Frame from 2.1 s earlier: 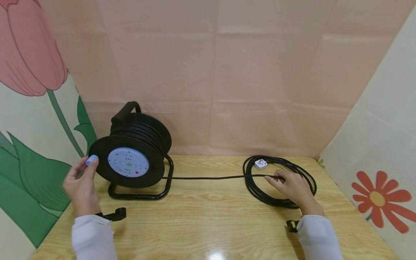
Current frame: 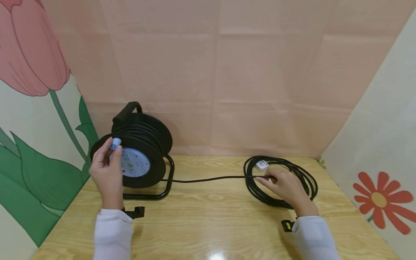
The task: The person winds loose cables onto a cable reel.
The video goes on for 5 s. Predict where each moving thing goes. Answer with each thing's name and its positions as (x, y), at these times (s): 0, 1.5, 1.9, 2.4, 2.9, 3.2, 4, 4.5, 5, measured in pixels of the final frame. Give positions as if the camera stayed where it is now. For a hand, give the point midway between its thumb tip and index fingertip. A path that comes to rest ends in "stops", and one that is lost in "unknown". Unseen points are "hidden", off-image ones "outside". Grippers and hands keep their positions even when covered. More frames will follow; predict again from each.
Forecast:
black cable with white plug: (260, 178) (259, 180) (258, 181) (258, 181) (255, 179) (254, 181) (250, 180) stops
left hand: (127, 143) (156, 151) (160, 153) (169, 163) (171, 171) (170, 179) (163, 186) (159, 192) (153, 193)
right hand: (272, 181) (259, 183) (253, 185) (242, 184) (232, 181) (224, 179) (214, 177) (205, 179) (200, 182)

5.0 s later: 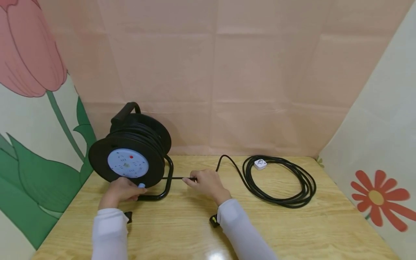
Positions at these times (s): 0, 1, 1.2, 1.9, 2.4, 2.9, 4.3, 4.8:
left hand: (152, 194) (143, 193) (142, 193) (134, 191) (129, 187) (122, 184) stops
right hand: (199, 182) (191, 184) (193, 184) (187, 185) (183, 184) (178, 183) (213, 181) (241, 182)

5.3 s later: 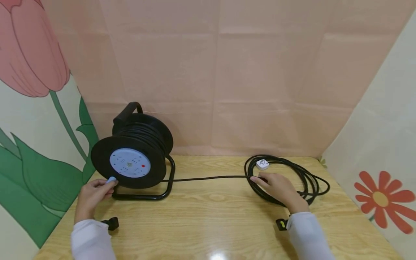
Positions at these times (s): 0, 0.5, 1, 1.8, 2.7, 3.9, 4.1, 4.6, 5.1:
left hand: (125, 183) (125, 183) (123, 181) (115, 176) (107, 165) (105, 154) (105, 153) (107, 148) (111, 146)
right hand: (268, 182) (281, 181) (298, 182) (291, 179) (285, 179) (285, 181) (283, 181) (277, 180) (276, 181)

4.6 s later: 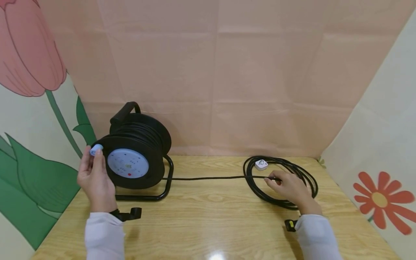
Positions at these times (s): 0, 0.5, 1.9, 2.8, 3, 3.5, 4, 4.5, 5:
left hand: (104, 148) (108, 146) (130, 143) (151, 149) (156, 152) (164, 156) (167, 161) (168, 165) (169, 171)
right hand: (276, 181) (275, 182) (268, 179) (266, 180) (263, 179) (263, 179) (262, 179) (261, 180) (259, 182)

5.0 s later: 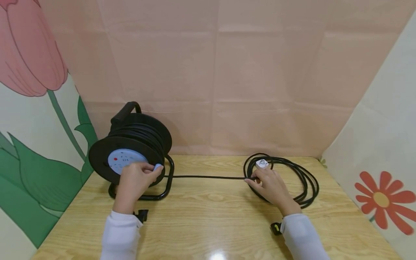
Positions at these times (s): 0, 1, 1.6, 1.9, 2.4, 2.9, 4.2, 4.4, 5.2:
left hand: (170, 170) (168, 183) (163, 188) (162, 190) (156, 192) (149, 192) (124, 184) (120, 182) (111, 173)
right hand: (260, 181) (252, 182) (254, 181) (254, 182) (248, 180) (240, 178) (217, 174) (213, 175) (203, 177)

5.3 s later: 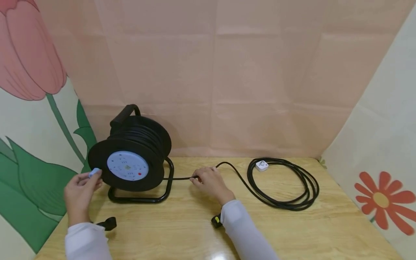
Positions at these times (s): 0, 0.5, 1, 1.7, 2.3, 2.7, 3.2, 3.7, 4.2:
black cable with white plug: (251, 181) (251, 181) (251, 181) (251, 182) (252, 183) (256, 181) (259, 177) stops
left hand: (108, 172) (104, 165) (102, 159) (102, 156) (102, 158) (102, 158) (102, 158) (102, 158) (104, 154)
right hand: (201, 179) (201, 178) (200, 178) (208, 181) (227, 184) (247, 184) (273, 182) (292, 178) (287, 179)

